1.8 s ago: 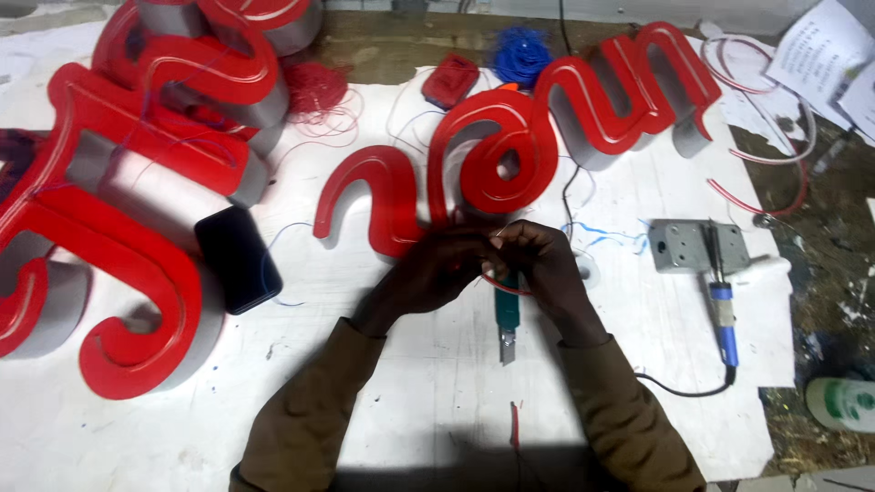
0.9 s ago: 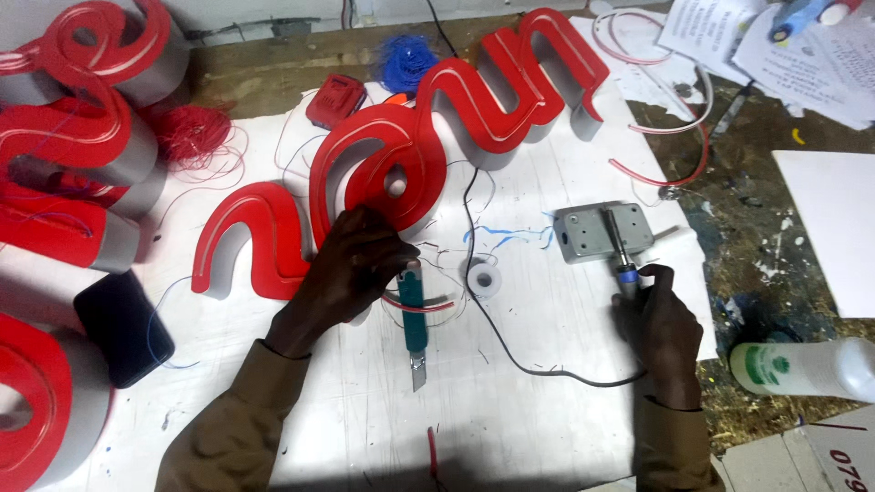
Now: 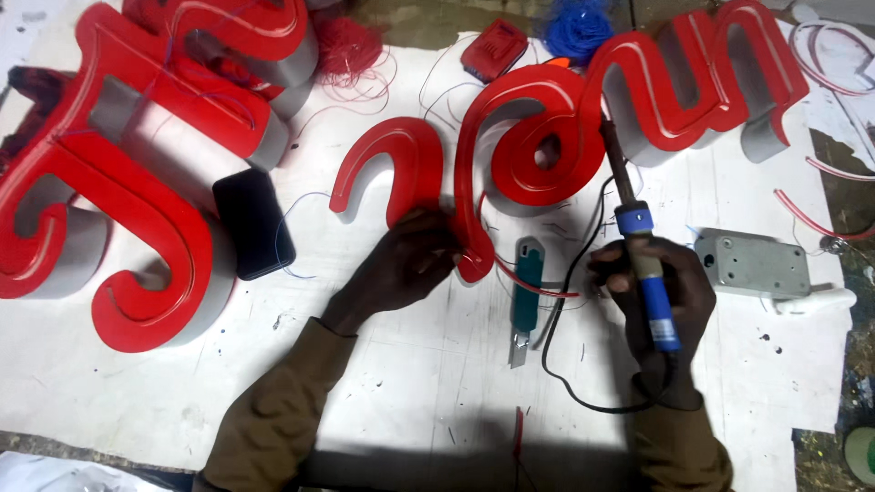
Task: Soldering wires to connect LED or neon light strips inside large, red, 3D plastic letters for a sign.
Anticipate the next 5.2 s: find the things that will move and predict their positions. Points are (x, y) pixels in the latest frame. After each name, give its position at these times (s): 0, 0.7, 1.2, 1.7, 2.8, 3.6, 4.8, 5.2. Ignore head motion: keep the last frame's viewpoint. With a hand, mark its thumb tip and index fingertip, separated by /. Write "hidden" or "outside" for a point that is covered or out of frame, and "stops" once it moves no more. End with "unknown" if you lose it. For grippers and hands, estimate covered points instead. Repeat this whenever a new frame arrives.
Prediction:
blue-handled soldering iron: (638, 239) (561, 323) (541, 341) (533, 341) stops
left hand: (459, 259)/(465, 254) (444, 275)/(437, 280) (441, 281)/(439, 286) (453, 286)/(450, 271) (453, 281)/(452, 284) stops
right hand: (616, 275)/(638, 252) (576, 324)/(579, 333) (550, 343)/(559, 338) (546, 343)/(553, 339) (544, 339)/(551, 339) (545, 340)/(553, 336) (548, 345)/(559, 338) (546, 347)/(562, 339)

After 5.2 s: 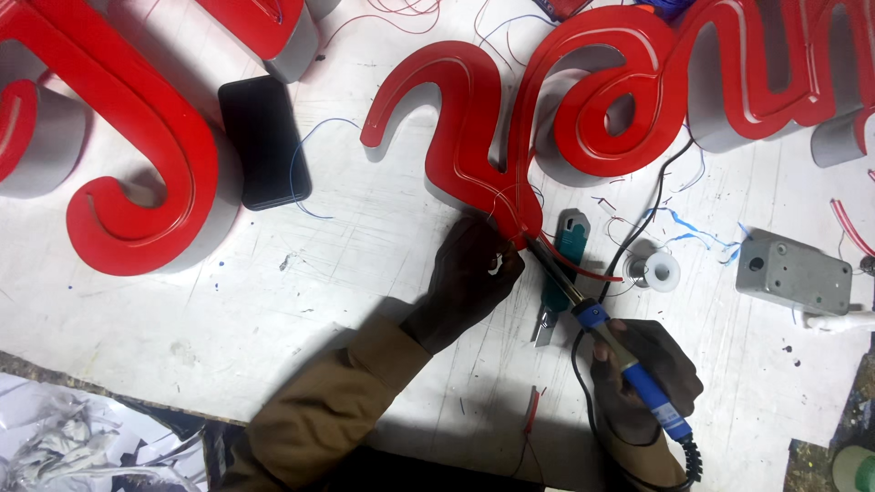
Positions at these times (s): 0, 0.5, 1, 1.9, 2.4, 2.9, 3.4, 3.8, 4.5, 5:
right hand: (604, 338)/(622, 332) (610, 340)/(625, 332) (607, 338)/(619, 335) (606, 342)/(623, 334) (609, 341)/(625, 332) (611, 338)/(624, 332) (610, 341)/(625, 337) (616, 342)/(626, 334) (622, 346)/(636, 338) (614, 345)/(626, 335)

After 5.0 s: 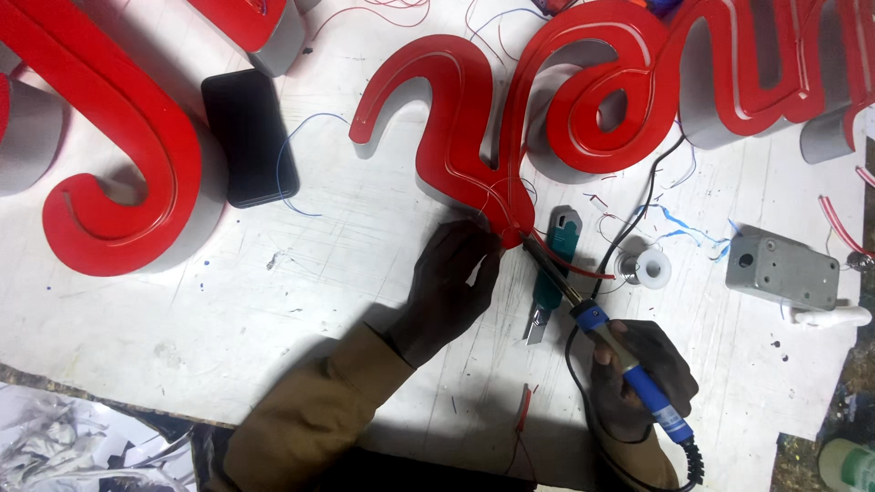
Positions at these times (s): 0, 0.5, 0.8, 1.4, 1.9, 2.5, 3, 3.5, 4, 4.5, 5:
blue-handled soldering iron: (599, 329) (597, 327) (596, 327) (594, 326) (594, 326) (614, 329) (648, 307) (750, 275) (772, 233) (656, 228) (641, 215)
left hand: (499, 248)/(500, 246) (497, 251)/(501, 249) (498, 253)/(501, 255) (498, 252)/(502, 256) (502, 252)/(504, 249) (498, 253)/(500, 242) (487, 240)/(492, 227) (511, 241)/(524, 227) (514, 173)/(515, 164) (504, 115)/(506, 89) (560, 122)/(556, 43)
right hand: (607, 342)/(619, 333) (605, 342)/(618, 336) (605, 341)/(619, 330) (602, 339)/(617, 329) (600, 340)/(615, 331) (624, 345)/(632, 338) (640, 336)/(657, 320) (709, 313)/(717, 283) (720, 234)/(736, 238) (635, 240)/(644, 240) (583, 249)/(607, 228)

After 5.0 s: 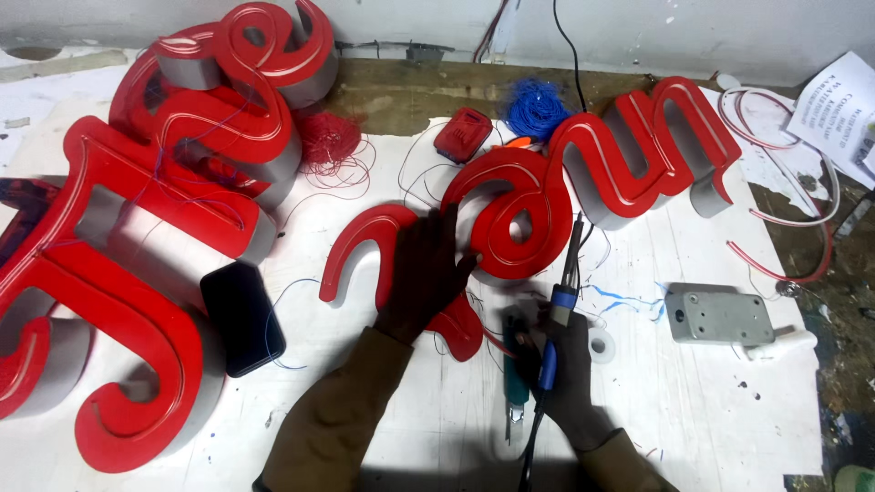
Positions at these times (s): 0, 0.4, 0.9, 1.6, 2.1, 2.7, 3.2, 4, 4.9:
blue-handled soldering iron: (561, 307) (554, 305) (540, 300) (657, 300) (687, 306) (600, 313) (542, 360) (583, 349) (626, 325)
red 3D cursive word sign: (520, 213) (520, 217) (532, 233) (512, 217) stops
short thin blue wire: hidden hidden hidden hidden hidden (501, 372) (469, 416) (435, 403) (469, 317)
left hand: (475, 252)/(453, 202) (469, 236)/(459, 191) (468, 263)/(471, 222) (524, 265)/(523, 249) (591, 268)/(589, 261) (499, 357)/(509, 357) (475, 328)/(493, 314) (448, 359)/(450, 325) (467, 357)/(466, 358)
right hand: (526, 345)/(537, 324) (522, 344)/(530, 323) (507, 336)/(516, 315) (605, 308)/(622, 322) (639, 320)/(654, 325) (549, 338)/(579, 336) (513, 384)/(535, 378) (535, 382)/(566, 379) (673, 331)/(635, 312)

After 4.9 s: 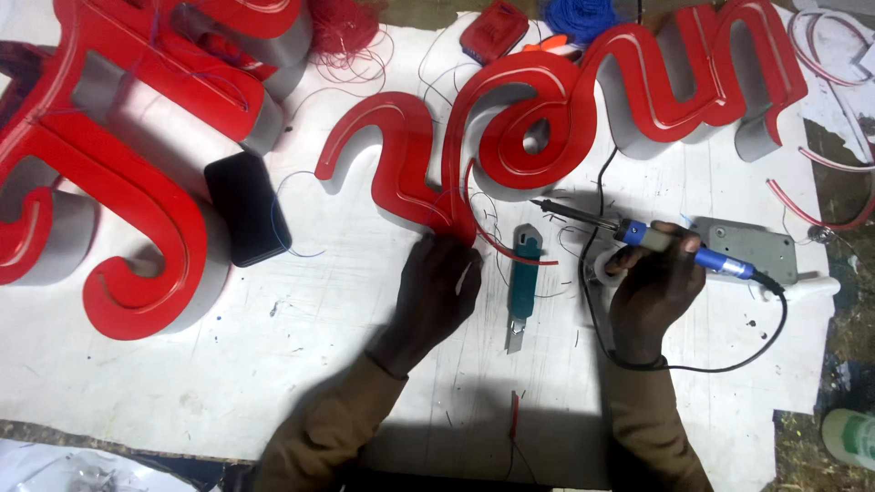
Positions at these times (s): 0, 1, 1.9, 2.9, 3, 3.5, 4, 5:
blue-handled soldering iron: (648, 238) (613, 235) (612, 235) (614, 236) (615, 236) (616, 236) (617, 236) (651, 234)
short thin blue wire: (481, 219) (492, 254) (492, 259) (492, 262) (492, 262) (492, 261) (491, 262) (484, 202)
left hand: (476, 259)/(475, 261) (483, 233)/(481, 237) (481, 235)/(479, 236) (483, 233)/(481, 235) (482, 233)/(480, 235) (482, 232)/(480, 234) (485, 233)/(481, 234) (482, 239)/(473, 234)
right hand: (700, 244)/(660, 226) (646, 228)/(613, 225) (647, 230)/(614, 223) (653, 230)/(617, 223) (652, 232)/(618, 222) (655, 231)/(618, 223) (655, 231)/(619, 224) (690, 234)/(661, 228)

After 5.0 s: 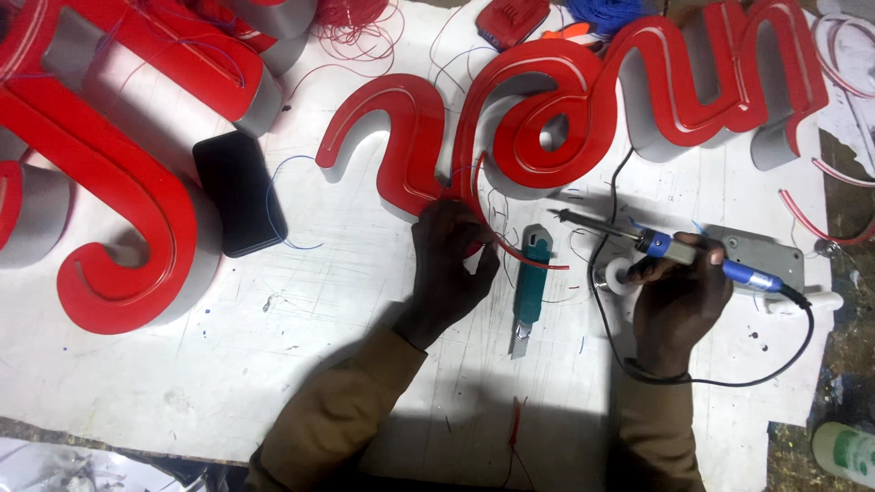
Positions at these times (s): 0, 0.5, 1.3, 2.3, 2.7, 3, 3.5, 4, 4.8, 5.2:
blue-handled soldering iron: (673, 249) (798, 309) (709, 294) (579, 305) (566, 321) (566, 319) (562, 317) stops
short thin blue wire: (500, 205) (472, 217) (421, 239) (395, 233) (393, 231) (391, 230) stops
left hand: (495, 244)/(487, 239) (480, 248)/(480, 247) (408, 257)/(411, 260) (469, 263)/(463, 272) (467, 265)/(459, 265) (464, 263)/(460, 257) (464, 262)/(463, 254) stops
right hand: (717, 252)/(684, 242) (781, 319)/(802, 314) (717, 315)/(728, 300) (593, 322)/(605, 309) (573, 340)/(581, 328) (572, 340)/(582, 322) (567, 336)/(578, 322) stops

